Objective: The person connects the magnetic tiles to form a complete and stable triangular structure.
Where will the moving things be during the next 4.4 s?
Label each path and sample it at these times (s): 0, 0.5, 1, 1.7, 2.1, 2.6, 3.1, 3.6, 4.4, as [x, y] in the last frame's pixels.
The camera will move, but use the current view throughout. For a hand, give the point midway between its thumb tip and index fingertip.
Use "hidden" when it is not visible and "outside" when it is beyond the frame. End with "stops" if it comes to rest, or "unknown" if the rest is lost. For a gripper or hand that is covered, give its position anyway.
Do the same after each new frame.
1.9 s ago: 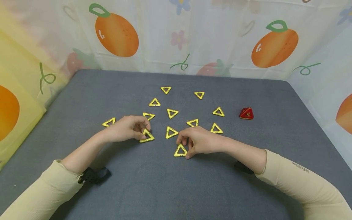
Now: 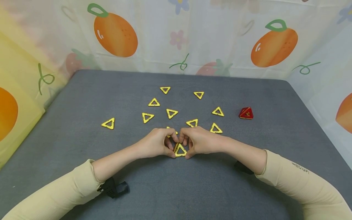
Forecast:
yellow and red triangular magnetic tile: [218, 112] [218, 112] [218, 112] [218, 112] [218, 111] [218, 111] [219, 111] [208, 114] [191, 142]
right hand: [180, 151] [183, 140] [207, 103] [214, 109] [214, 110] [214, 110] [215, 109] [204, 113] [187, 139]

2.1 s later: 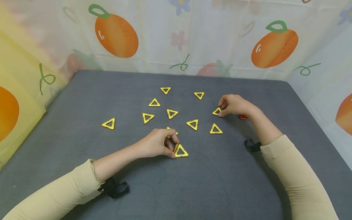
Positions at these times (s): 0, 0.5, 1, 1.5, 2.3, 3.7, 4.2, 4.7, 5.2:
yellow and red triangular magnetic tile: [218, 112] [218, 111] [219, 111] [209, 114] [191, 142] [185, 147] stops
right hand: [215, 111] [214, 111] [215, 109] [205, 113] [187, 140] [182, 148] stops

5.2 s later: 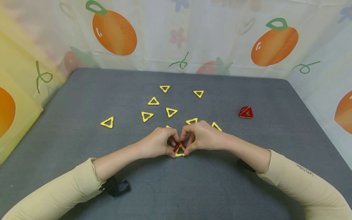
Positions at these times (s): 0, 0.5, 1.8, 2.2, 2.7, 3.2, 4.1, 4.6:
yellow and red triangular magnetic tile: [216, 127] hidden [215, 128] [215, 128] [215, 128] [215, 127] [205, 128] [195, 138]
right hand: [180, 148] [188, 128] [210, 123] [211, 126] [211, 127] [211, 127] [204, 128] [192, 139]

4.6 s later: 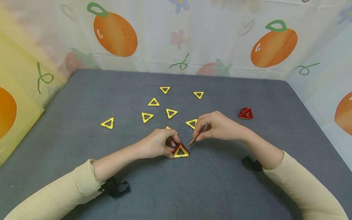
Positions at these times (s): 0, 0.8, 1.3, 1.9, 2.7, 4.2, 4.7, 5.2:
yellow and red triangular magnetic tile: [176, 148] [176, 148] [176, 150] [177, 149] [179, 150] [194, 128] [216, 108] [227, 107]
yellow and red triangular magnetic tile: [195, 139] [182, 149] [180, 153] [181, 152] [181, 153] [198, 131] [219, 110] [230, 109]
left hand: [173, 151] [172, 151] [172, 151] [172, 152] [174, 154] [191, 132] [212, 110] [221, 108]
right hand: [192, 139] [182, 149] [179, 154] [182, 150] [184, 155] [198, 132] [218, 111] [229, 109]

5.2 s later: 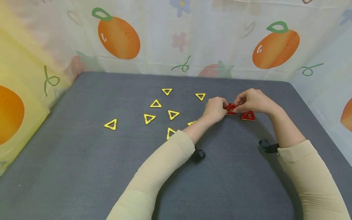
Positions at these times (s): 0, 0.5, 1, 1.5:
right hand: [231, 110] [229, 112] [229, 112] [225, 104]

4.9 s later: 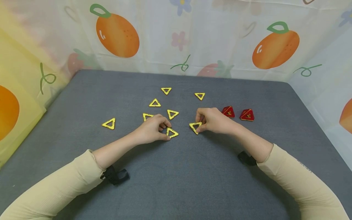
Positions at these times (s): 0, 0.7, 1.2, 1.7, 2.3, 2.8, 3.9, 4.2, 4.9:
yellow and red triangular magnetic tile: [196, 127] [184, 136] [179, 145] [179, 148] stops
yellow and red triangular magnetic tile: [172, 133] [172, 133] [172, 133] [172, 133] [172, 133] [170, 135] [173, 144] stops
left hand: [167, 134] [167, 134] [167, 133] [167, 133] [167, 133] [167, 132] [170, 146] stops
right hand: [193, 127] [178, 133] [174, 144] [174, 146] [176, 148] [176, 149] [177, 149] stops

